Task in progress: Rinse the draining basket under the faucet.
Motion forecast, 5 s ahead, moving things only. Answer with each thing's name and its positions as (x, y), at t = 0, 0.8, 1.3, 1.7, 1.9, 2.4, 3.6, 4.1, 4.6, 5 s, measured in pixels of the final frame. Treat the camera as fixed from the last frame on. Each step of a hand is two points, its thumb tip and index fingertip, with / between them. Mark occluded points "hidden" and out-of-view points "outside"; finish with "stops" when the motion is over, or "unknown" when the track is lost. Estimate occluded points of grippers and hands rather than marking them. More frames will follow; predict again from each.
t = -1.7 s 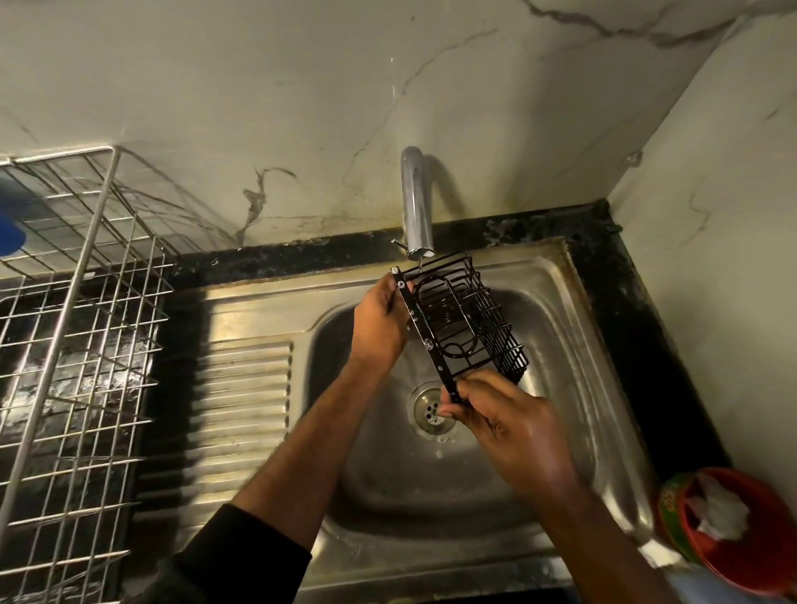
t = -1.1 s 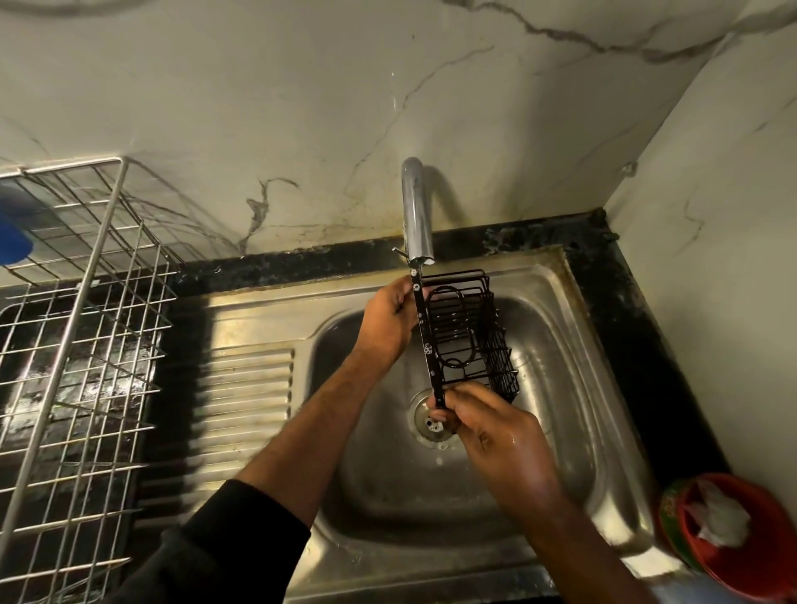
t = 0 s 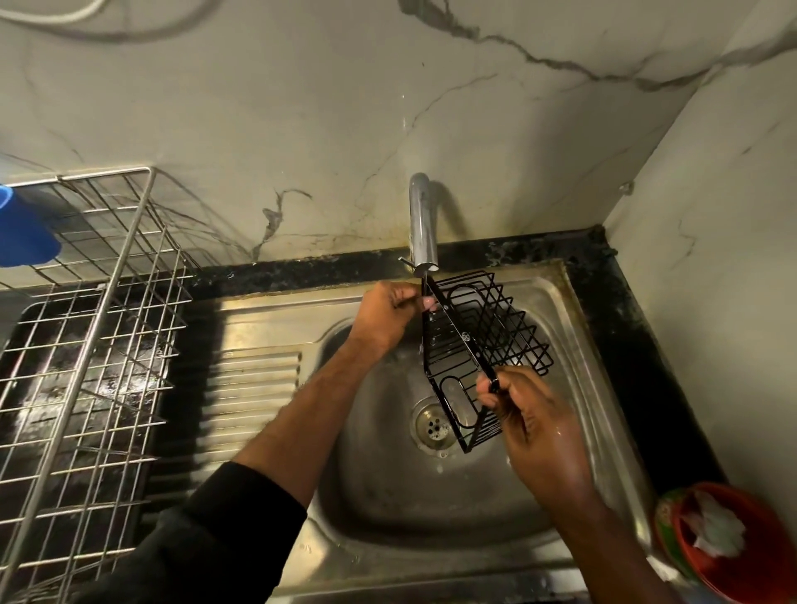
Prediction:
black wire draining basket: (479, 349) (474, 344) (467, 344) (467, 342) (462, 342) (461, 347) (469, 343) (473, 342) (442, 343) (399, 365)
left hand: (430, 301)/(437, 298) (415, 307)/(419, 308) (405, 312)/(407, 304) (403, 314)/(407, 307) (398, 319)/(402, 311) (396, 325)/(403, 324) (413, 304)/(415, 298) (417, 296)/(419, 288) (383, 309)/(388, 309) (349, 329)/(349, 354)
right hand: (488, 392)/(483, 386) (511, 381)/(507, 363) (518, 374)/(512, 353) (521, 375)/(513, 354) (517, 376)/(508, 355) (517, 385)/(508, 360) (508, 382)/(508, 362) (507, 389)/(508, 366) (507, 356)/(501, 332) (476, 323)/(467, 302)

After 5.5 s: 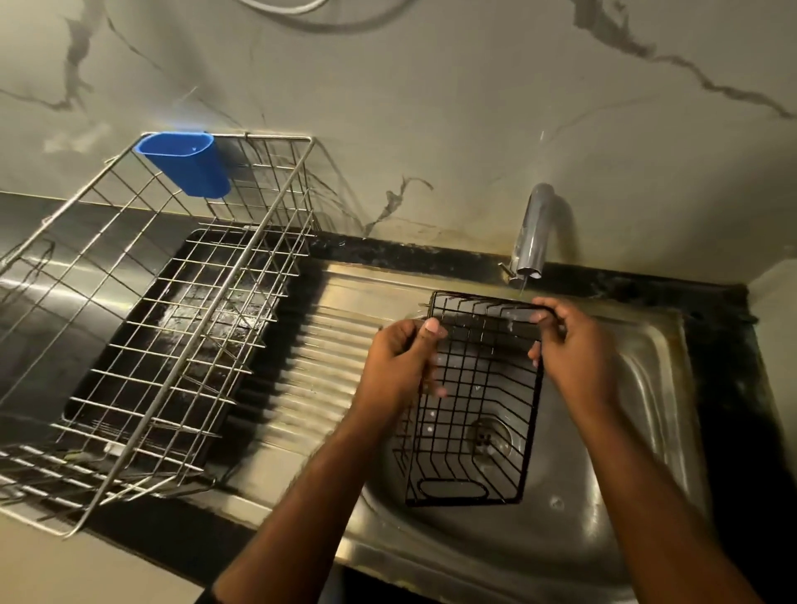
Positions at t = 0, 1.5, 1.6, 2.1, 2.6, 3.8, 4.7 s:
black wire draining basket: (473, 399) (465, 416) (460, 412) (457, 401) (478, 371) (502, 353) (480, 351)
left hand: (435, 322)/(443, 341) (504, 324)/(503, 350) (518, 328)/(513, 353) (475, 311)/(477, 335) (471, 328)/(487, 360) (469, 321)/(473, 353) (441, 323)/(450, 339)
right hand: (541, 313)/(539, 297) (496, 332)/(490, 328) (498, 324)/(487, 296) (533, 284)/(514, 288) (509, 276)/(496, 273) (471, 307)/(465, 282) (529, 291)/(531, 276)

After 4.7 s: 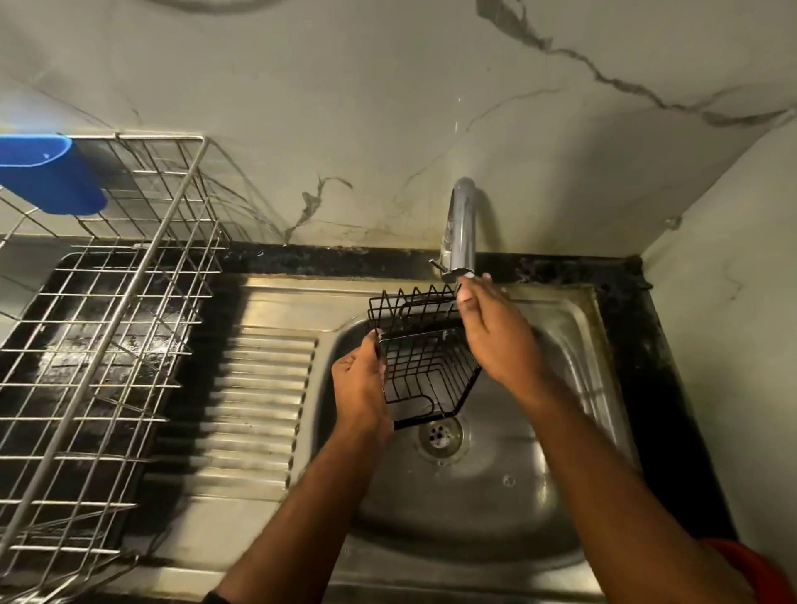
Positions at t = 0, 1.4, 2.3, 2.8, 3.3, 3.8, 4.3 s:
black wire draining basket: (423, 355) (402, 354) (395, 356) (395, 367) (362, 344) (363, 339) (359, 321)
left hand: (380, 331)/(391, 347) (384, 362)/(383, 399) (342, 334)/(351, 358) (354, 347)/(369, 362) (332, 334)/(340, 360) (339, 353)/(348, 384) (331, 353)/(322, 400)
right hand: (463, 289)/(463, 272) (460, 319)/(461, 300) (442, 331)/(440, 322) (438, 297)/(438, 291) (458, 292)/(448, 289) (454, 278)/(441, 290) (434, 363)/(431, 353)

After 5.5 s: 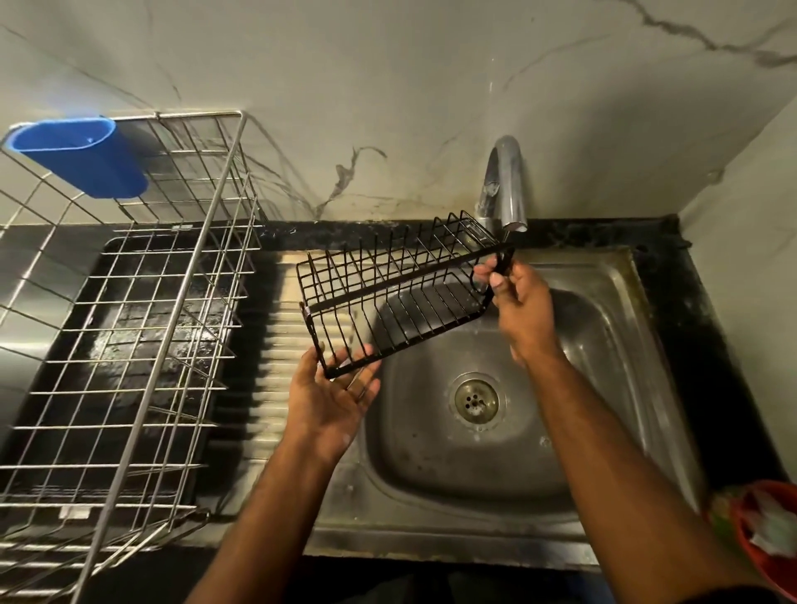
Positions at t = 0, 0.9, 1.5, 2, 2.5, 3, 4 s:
black wire draining basket: (398, 293) (413, 311) (441, 314) (438, 328) (425, 347) (449, 339) (539, 309)
left hand: (327, 344)/(350, 354) (356, 386)/(377, 374) (373, 374)/(393, 367) (373, 369)/(373, 348) (342, 359)/(349, 336) (382, 316)/(387, 286) (451, 311)/(465, 306)
right hand: (494, 277)/(487, 258) (500, 288)/(498, 279) (534, 306)/(530, 294) (557, 320)/(532, 278) (500, 291)/(510, 272) (507, 301)/(498, 291) (522, 301)/(545, 275)

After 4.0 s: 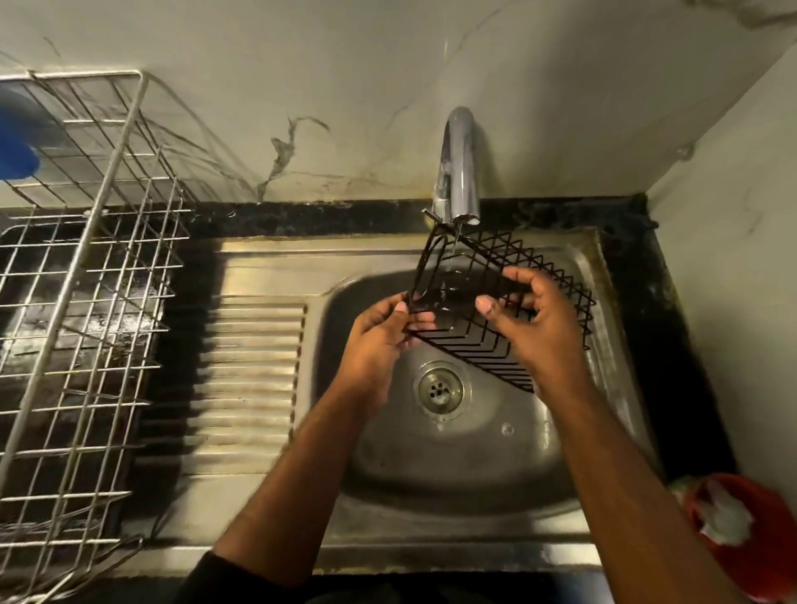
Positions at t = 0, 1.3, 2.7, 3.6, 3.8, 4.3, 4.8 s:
black wire draining basket: (498, 305) (493, 325) (422, 294) (405, 294) (394, 304) (398, 309) (387, 309)
left hand: (405, 308)/(420, 301) (441, 192)/(461, 198) (386, 257)/(401, 266) (341, 263)/(346, 265) (315, 282)/(332, 286) (316, 293)/(335, 316) (293, 304)/(316, 351)
right hand: (478, 299)/(504, 268) (495, 315)/(511, 292) (467, 277)/(451, 253) (456, 294)/(451, 296) (421, 280)/(424, 249) (428, 263)/(438, 226) (446, 259)/(458, 226)

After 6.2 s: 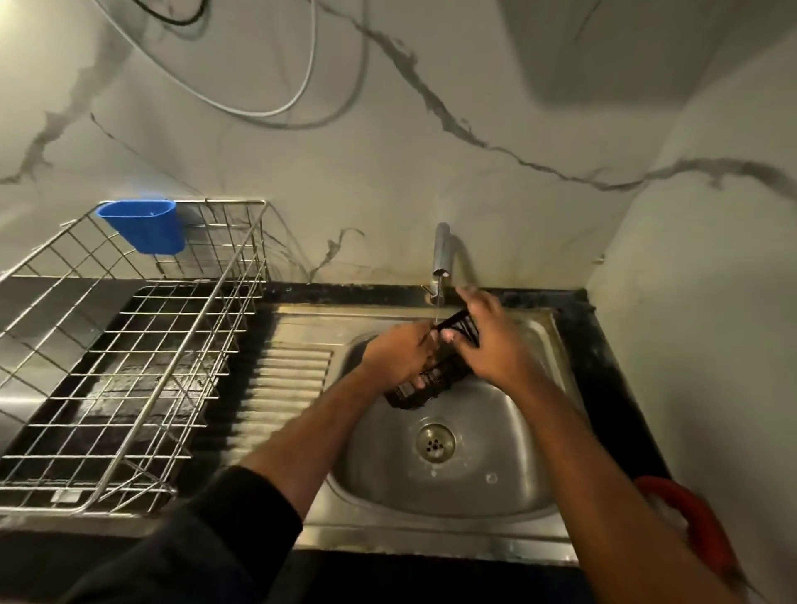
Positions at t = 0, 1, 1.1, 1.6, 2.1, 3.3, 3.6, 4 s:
black wire draining basket: (433, 361) (439, 402) (436, 392) (414, 362) (405, 337) (377, 304) (388, 301) (398, 323)
left hand: (437, 334)/(432, 345) (395, 405)/(400, 398) (393, 396)/(403, 380) (399, 362)/(387, 349) (386, 344)/(381, 322) (384, 302)/(386, 300) (395, 314)/(394, 316) (404, 337)/(403, 346)
right hand: (446, 330)/(458, 293) (462, 418)/(472, 408) (470, 426)/(478, 411) (485, 408)/(469, 401) (450, 275)/(434, 282) (433, 301)/(420, 297) (440, 305)/(425, 296) (439, 316)/(431, 304)

